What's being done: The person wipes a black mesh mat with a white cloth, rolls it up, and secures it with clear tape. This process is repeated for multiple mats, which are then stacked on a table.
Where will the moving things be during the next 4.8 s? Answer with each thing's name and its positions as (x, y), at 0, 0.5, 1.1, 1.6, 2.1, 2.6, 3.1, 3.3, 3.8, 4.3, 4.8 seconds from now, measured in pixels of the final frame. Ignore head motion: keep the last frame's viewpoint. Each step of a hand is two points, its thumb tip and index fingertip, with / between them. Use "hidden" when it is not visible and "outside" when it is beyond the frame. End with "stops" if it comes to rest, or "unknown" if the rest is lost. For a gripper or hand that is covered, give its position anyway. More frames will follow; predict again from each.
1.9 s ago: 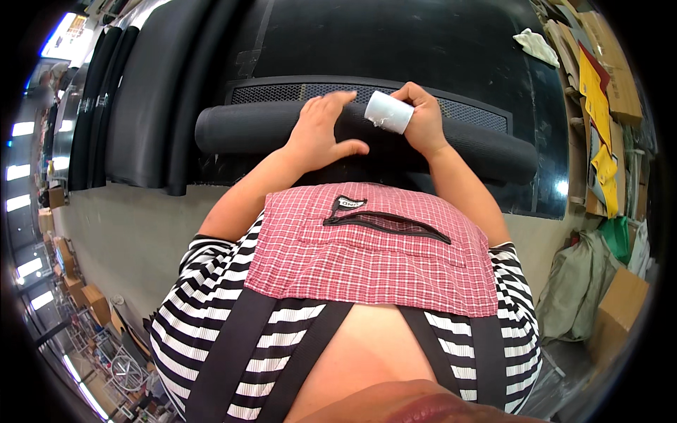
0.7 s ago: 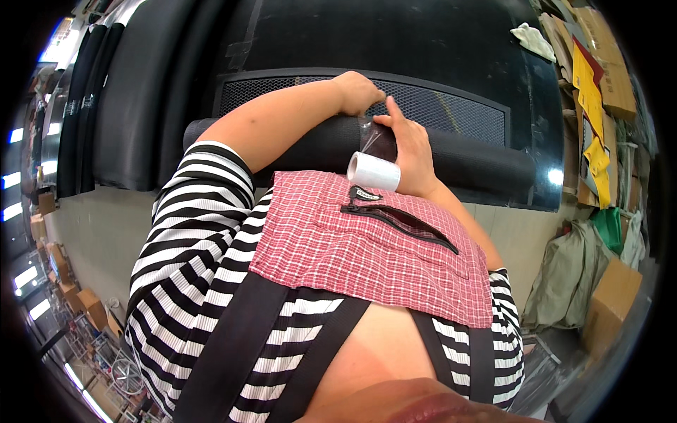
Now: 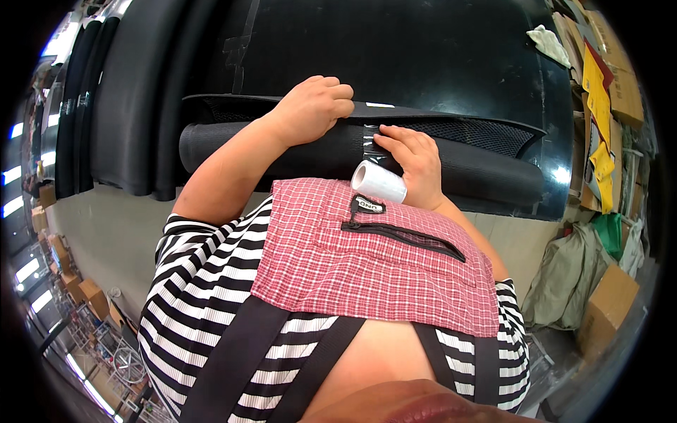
rolled black mesh mat: (360, 148) (361, 132) (377, 63) (379, 38) (385, 27) (375, 87) (391, 32) (393, 10) outside outside (376, 66)
roll of clear tape: (379, 183) (381, 154) (393, 112) outside (390, 61) (386, 154) outside outside outside (471, 56) (467, 77)
left hand: (337, 114)/(341, 114) (334, 146)/(347, 128) (349, 67)/(359, 34) (367, 70)/(367, 12) (353, 42)/outside (342, 101)/(365, 54) (365, 32)/(369, 14) (371, 49)/outside outside (372, 8)/outside (372, 94)/(366, 59)
right hand: (372, 171)/(380, 138) (379, 138)/(380, 108) (390, 104)/(385, 82) outside (385, 57)/(381, 39) (381, 148)/(375, 123) outside outside outside (468, 51)/(454, 40) (458, 64)/(440, 49)

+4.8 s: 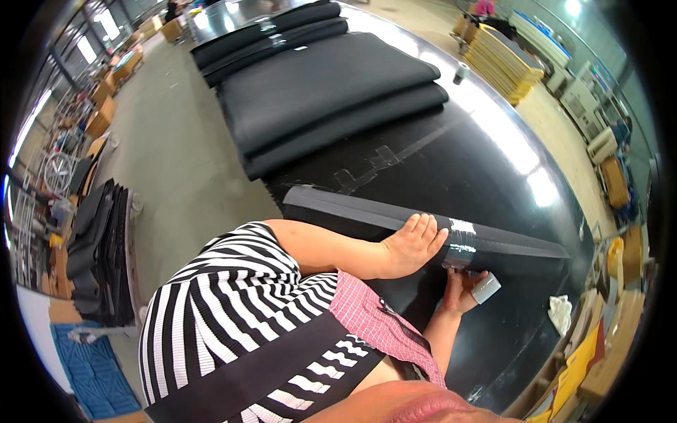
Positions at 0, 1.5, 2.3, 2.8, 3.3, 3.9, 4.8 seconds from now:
rolled black mesh mat: (439, 239) (208, 22) (249, 28) (222, 25) stops
roll of clear tape: (484, 288) outside (256, 81) (290, 294) (350, 310) (411, 383) (460, 386)
set of black mesh mats with white labels: (323, 95) (323, 95) (323, 95) (323, 95) (323, 95) (323, 95) (280, 84)
left hand: (427, 249)/(444, 227) (140, 86)/(142, 80) (204, 50)/(207, 51) (186, 45)/(189, 42) (247, 156)/(259, 120) (209, 146)/(218, 121) (207, 131)/(210, 130)
right hand: (487, 276)/(485, 259) outside (265, 79)/(267, 78) (304, 304)/(309, 290) (359, 323)/(350, 311) (419, 384)/(405, 377) (464, 382)/(459, 383)

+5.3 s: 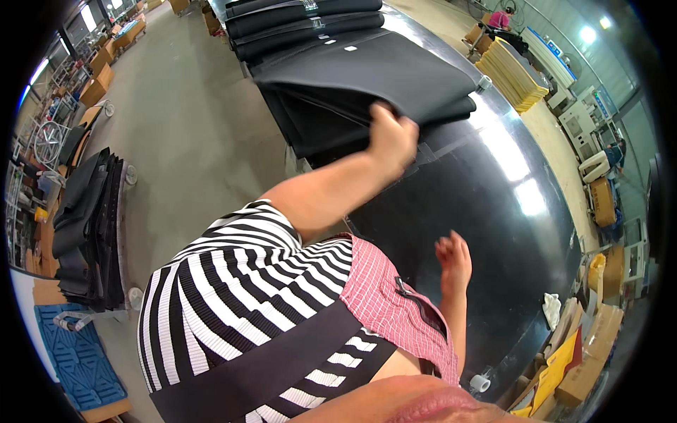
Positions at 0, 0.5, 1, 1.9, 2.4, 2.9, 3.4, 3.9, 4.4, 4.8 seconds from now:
roll of clear tape: (479, 383) (479, 383) (479, 383) (479, 383) (479, 383) (479, 383) (479, 383) (479, 383) (500, 372) (498, 379)
set of black mesh mats with white labels: (376, 79) (406, 142) (407, 138) (445, 196) (452, 235) (439, 226) (446, 233) (455, 257) (455, 244) (453, 238)
left hand: (410, 123)/(394, 112) (344, 117)/(340, 109) (312, 110)/(305, 118) (419, 309)/(414, 307) (394, 179)/(393, 173) (355, 127)/(345, 119) (349, 141)/(338, 143) (368, 171)/(365, 166) (383, 190)/(376, 179) (363, 255)/(375, 242)
right hand: (461, 241)/(456, 235) (453, 230)/(441, 226) (424, 207)/(414, 205) (528, 280)/(524, 277) (462, 342)/(476, 335) (447, 380)/(441, 387) (448, 369)/(449, 363) (458, 377)/(455, 383) (492, 379)/(511, 375) (496, 384)/(503, 384)

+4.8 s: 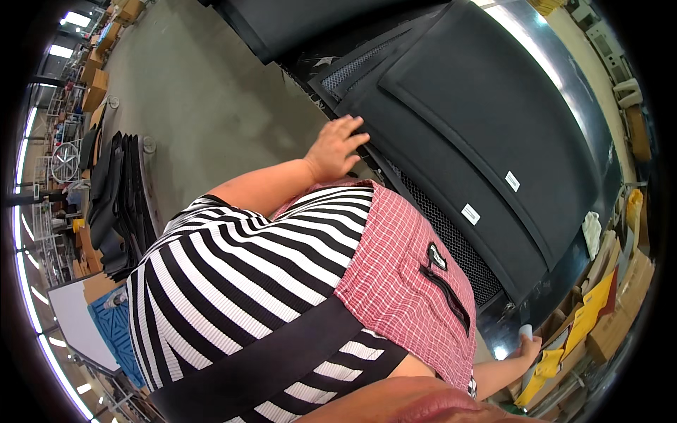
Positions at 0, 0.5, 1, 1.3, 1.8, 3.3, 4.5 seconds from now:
set of black mesh mats with white labels: (476, 148) (476, 148) (476, 148) (476, 148) (476, 148) (476, 148) (512, 147)
white cloth: (591, 233) (591, 233) (601, 227) (602, 225) (493, 35) (500, 52) (575, 296)
left hand: (360, 154)/(371, 138) (370, 168)/(386, 157) (370, 175)/(377, 156) (379, 182)/(387, 161) (424, 184)/(434, 161) (444, 172)/(453, 166) (443, 127)/(432, 137)
right hand: (524, 338)/(531, 340) (539, 311)/(550, 320) (589, 235)/(588, 241) (606, 222)/(605, 230) (480, 56)/(478, 49) (523, 85)/(510, 71) (540, 277)/(533, 272)

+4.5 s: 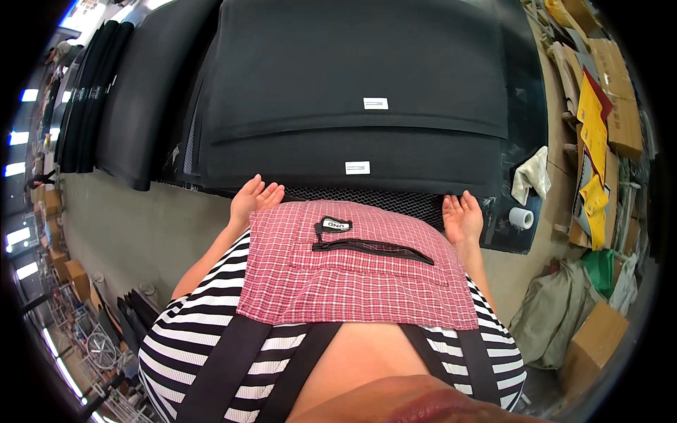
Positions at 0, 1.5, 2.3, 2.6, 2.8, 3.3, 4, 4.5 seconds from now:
set of black mesh mats with white labels: (354, 95) (334, 68) (336, 58) (335, 59) (333, 67) (344, 92) (330, 70) (330, 100)
left hand: (258, 175)/(266, 182) (232, 111)/(233, 100) (221, 94)/(211, 83) (193, 135)/(186, 131) (192, 137)/(186, 135) (165, 156)/(190, 147) (153, 135)/(158, 136) (170, 168)/(170, 166)
right hand: (468, 190)/(459, 189) (439, 135)/(437, 127) (451, 130)/(472, 118) (459, 153)/(479, 146) (458, 155)/(478, 146) (485, 151)/(496, 154) (511, 168)/(508, 177) (496, 173)/(513, 170)

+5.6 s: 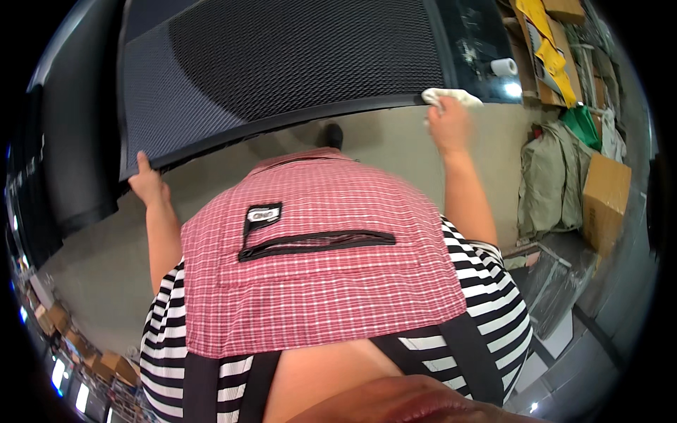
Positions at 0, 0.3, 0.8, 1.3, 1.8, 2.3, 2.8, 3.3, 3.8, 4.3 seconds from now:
set of black mesh mats with white labels: (275, 48) (288, 41) (292, 43) outside stops
white cloth: (449, 98) (327, 95) (507, 94) (272, 79) (179, 76) (176, 7) outside outside outside outside
left hand: (139, 154)/(142, 153) (152, 134)/(148, 132) (163, 132)/(158, 131) (156, 168)/(159, 165) (237, 178)/(229, 176) (231, 73)/(222, 68) (238, 80)/(223, 76) (229, 82)/(216, 74) (212, 73)/(200, 69) (336, 7)/outside
right hand: (433, 107)/(435, 103) (301, 112)/(304, 111) (494, 98)/(498, 94) (272, 117)/(269, 116) (174, 111)/(172, 111) (190, 25)/(187, 27) outside (190, 17)/(183, 19) outside outside

